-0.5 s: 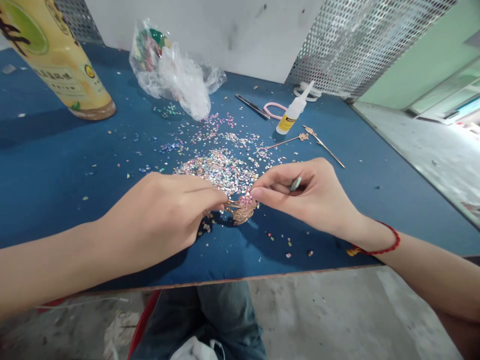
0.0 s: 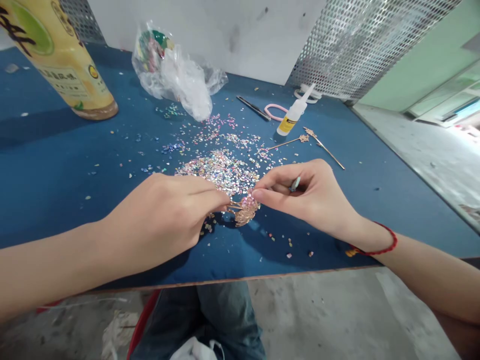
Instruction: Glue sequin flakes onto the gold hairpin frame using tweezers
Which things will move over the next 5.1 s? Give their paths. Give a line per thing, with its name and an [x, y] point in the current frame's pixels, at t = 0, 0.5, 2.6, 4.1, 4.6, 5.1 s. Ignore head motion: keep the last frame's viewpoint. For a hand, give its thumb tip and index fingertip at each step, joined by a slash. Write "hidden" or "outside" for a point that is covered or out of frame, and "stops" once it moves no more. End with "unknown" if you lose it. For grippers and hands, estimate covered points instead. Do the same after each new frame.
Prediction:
gold hairpin frame with pink sequins: [245, 210] [245, 209] hidden [233, 183] [236, 182] [237, 176]
mint green tweezers: [295, 184] [292, 185] [309, 156] [302, 168] [307, 142] [314, 128]
right hand: [251, 194]/[254, 201] [250, 193]/[253, 203] [304, 127]/[293, 166] [276, 185]/[277, 188] [279, 164]/[277, 168] [274, 154]/[273, 159]

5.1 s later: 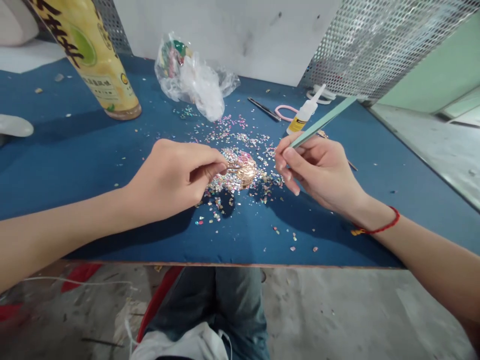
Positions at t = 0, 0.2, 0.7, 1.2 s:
gold hairpin frame with pink sequins: [245, 170] [246, 171] [254, 183] [255, 189]
mint green tweezers: [319, 124] [308, 128] [315, 120] [314, 140]
left hand: [217, 162]/[219, 176] [215, 163]/[221, 175] [217, 170]/[231, 177] [221, 174]/[229, 183]
right hand: [280, 149]/[279, 155] [274, 155]/[273, 149] [279, 149]/[274, 136] [268, 165]/[270, 173]

